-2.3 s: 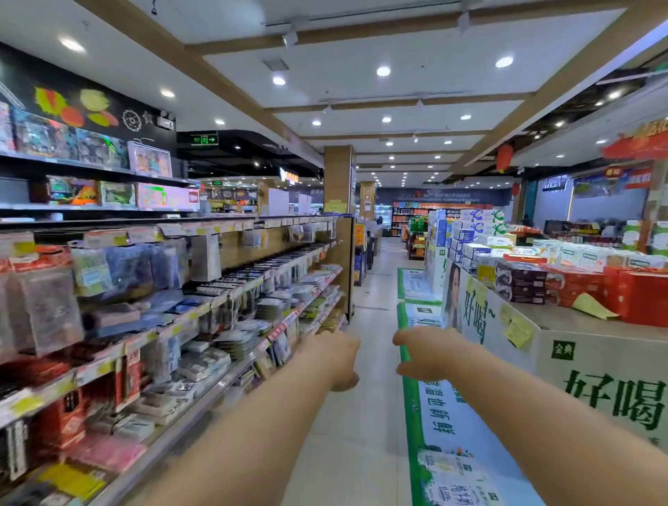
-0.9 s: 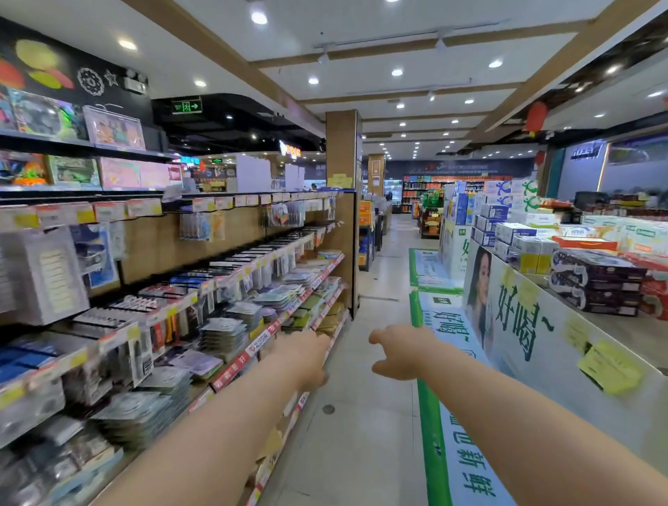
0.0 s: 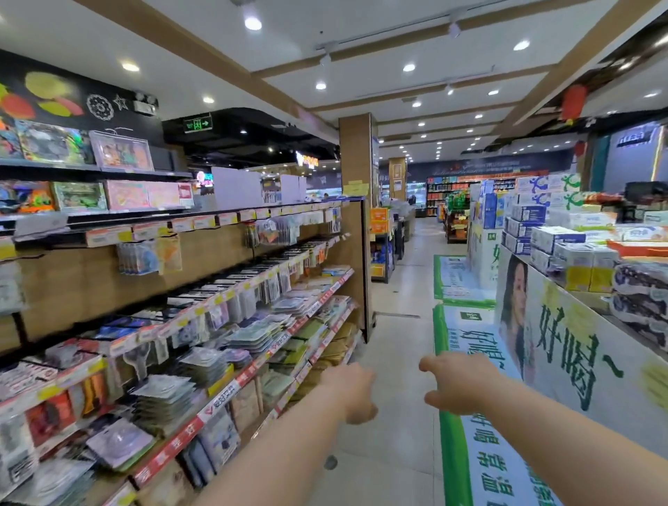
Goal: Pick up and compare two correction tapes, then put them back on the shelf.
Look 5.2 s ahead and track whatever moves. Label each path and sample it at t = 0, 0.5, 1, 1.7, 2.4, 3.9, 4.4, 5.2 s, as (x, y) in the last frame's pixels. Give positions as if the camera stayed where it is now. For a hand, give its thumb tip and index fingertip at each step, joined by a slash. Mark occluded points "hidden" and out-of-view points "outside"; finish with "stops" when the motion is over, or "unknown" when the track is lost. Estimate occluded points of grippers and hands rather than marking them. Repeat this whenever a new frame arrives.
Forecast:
blue cartoon correction tape pack: hidden hidden (290, 302) (290, 302) (290, 302) (291, 300) (298, 295) (302, 287)
left hand: (373, 402)/(367, 377) (365, 336)/(360, 324) (344, 323)/(338, 317) (350, 310)/(344, 308) (313, 301)/(306, 299) (294, 302)/(284, 304) (294, 305)/(283, 311) (293, 305)/(288, 306)
right hand: (425, 387)/(419, 362) (395, 323)/(392, 310) (378, 311)/(375, 307) (373, 296)/(367, 293) (336, 287)/(332, 287) (293, 300)/(292, 300) (300, 298)/(300, 300) (305, 291)/(302, 293)

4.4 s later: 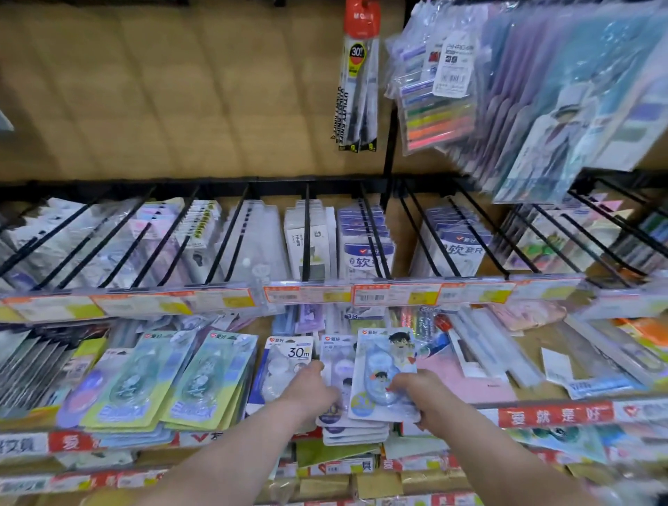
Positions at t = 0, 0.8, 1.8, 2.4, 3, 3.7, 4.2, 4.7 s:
blue cartoon correction tape pack: (384, 373) (386, 379) outside (118, 313) (180, 120) (223, 102) (184, 28) hidden
purple cartoon correction tape pack: (336, 376) (330, 378) (111, 479) (122, 306) (160, 237) (142, 234) (206, 216) (264, 138)
left hand: (336, 391)/(321, 367) (330, 388)/(326, 375) (103, 503)/(105, 477) (98, 341)/(106, 309) (128, 261)/(130, 230) (107, 259)/(110, 223) (172, 244)/(180, 209) (223, 187)/(216, 172)
right hand: (386, 385)/(399, 378) (396, 395)/(398, 383) outside/(232, 462) (237, 298)/(244, 263) (267, 150)/(281, 118) (274, 122)/(287, 100) (207, 223)/(222, 223) (269, 176)/(279, 147)

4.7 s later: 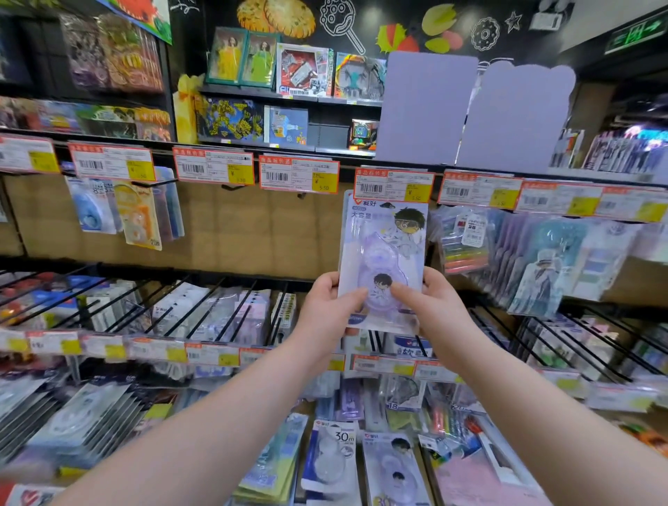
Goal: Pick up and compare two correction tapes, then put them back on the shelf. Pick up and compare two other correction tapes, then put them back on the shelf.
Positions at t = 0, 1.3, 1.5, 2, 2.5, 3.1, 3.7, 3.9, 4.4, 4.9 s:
purple cartoon correction tape pack: (382, 263) (371, 237) stops
purple cartoon correction tape pack: (396, 471) (396, 471) (396, 471) (396, 471) (396, 471) (396, 471) (398, 477) (409, 477) (436, 470) (439, 471)
blue cartoon correction tape pack: hidden hidden hidden hidden hidden hidden hidden (378, 463) (387, 471) (390, 483)
left hand: (364, 286)/(358, 278) (355, 275)/(334, 254) (352, 298)/(343, 262) (337, 377)/(334, 334) (335, 477)/(334, 424) (372, 491)/(365, 451) (376, 492)/(364, 461) (380, 487)/(368, 461) (398, 482)/(379, 464) (405, 473)/(376, 481)
right hand: (390, 283)/(393, 269) (378, 274)/(401, 245) (370, 293)/(381, 260) (361, 373)/(373, 338) (386, 462)/(395, 427) (422, 486)/(425, 462) (395, 479)/(413, 450) (405, 484)/(419, 474) (438, 481)/(444, 465) (443, 480)/(448, 466)

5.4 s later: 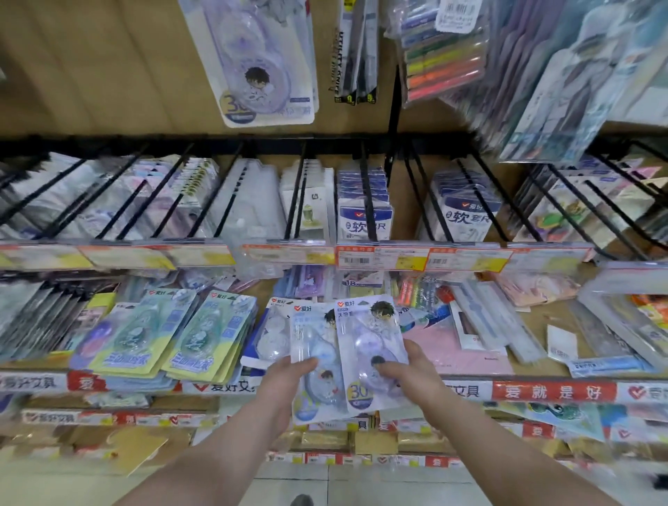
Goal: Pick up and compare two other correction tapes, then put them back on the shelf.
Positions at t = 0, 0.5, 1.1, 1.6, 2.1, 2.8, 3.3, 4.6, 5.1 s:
purple cartoon correction tape pack: (373, 353) (331, 377) (282, 368) (256, 200) (203, 60) (220, 44) (209, 7) hidden hidden
blue cartoon correction tape pack: (317, 361) (259, 377) (211, 350) (167, 232) (131, 201) (77, 204) (109, 185) (222, 40) (240, 45)
left hand: (323, 351)/(307, 351) (266, 371)/(261, 363) (213, 342)/(216, 333) (163, 230)/(175, 221) (118, 197)/(123, 185) (59, 195)/(59, 189) (84, 186)/(101, 170) (195, 85)/(167, 40) (215, 108)/(195, 70)
right hand: (377, 363)/(386, 343) (338, 401)/(355, 362) (285, 399)/(330, 343) (281, 239)/(314, 178) (222, 108)/(282, 42) (224, 77)/(281, 28) (208, 97)/(244, 78) (206, 58)/(257, 46) (242, 79)/(315, 44)

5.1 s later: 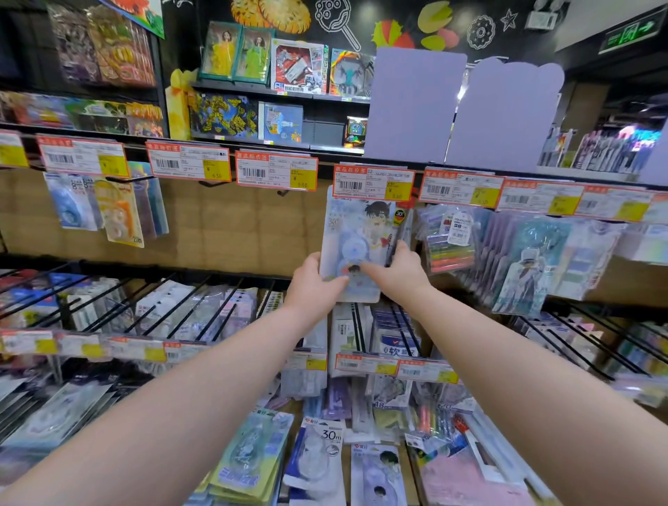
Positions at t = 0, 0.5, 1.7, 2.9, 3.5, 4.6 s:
purple cartoon correction tape pack: (378, 477) (378, 477) (378, 477) (377, 489) (399, 500) (367, 498)
white 30m correction tape pack: (315, 455) (315, 455) hidden (323, 461) (318, 465) (294, 481)
left hand: (347, 274)/(331, 253) (343, 322)/(337, 269) (346, 478)/(346, 429) (326, 477)/(308, 440) (319, 459)/(298, 441) (280, 499)/(282, 485)
right hand: (359, 261)/(390, 245) (358, 312)/(365, 274) (396, 448)/(391, 409) (386, 501)/(398, 487) outside/(413, 502) outside/(374, 500)

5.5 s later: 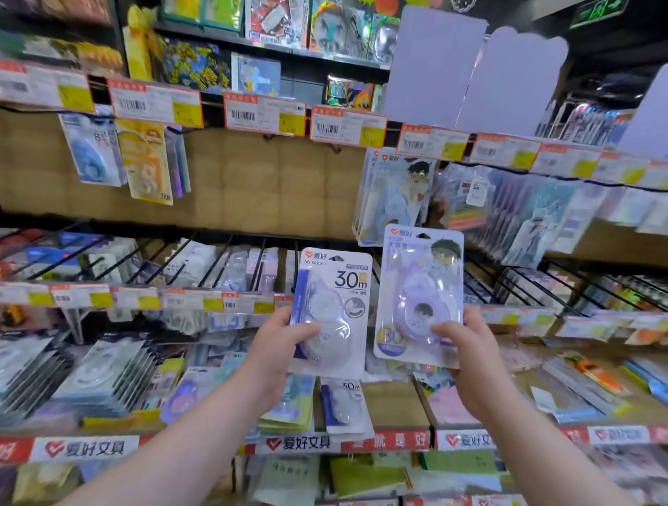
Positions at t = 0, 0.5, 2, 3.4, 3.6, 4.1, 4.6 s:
purple cartoon correction tape pack: (421, 295) (415, 220) (401, 202) (395, 198) stops
white 30m correction tape pack: (331, 313) (332, 246) (340, 212) (335, 192) stops
left hand: (319, 325)/(323, 310) (320, 259)/(322, 246) (329, 227)/(328, 213) (309, 230)/(296, 218) (310, 254)/(303, 242) (312, 317)/(310, 296) (305, 395)/(303, 369)
right hand: (430, 328)/(431, 312) (422, 245)/(423, 233) (399, 227)/(419, 212) (342, 236)/(349, 225) (349, 254)/(355, 236) (347, 312)/(349, 287) (359, 384)/(359, 361)

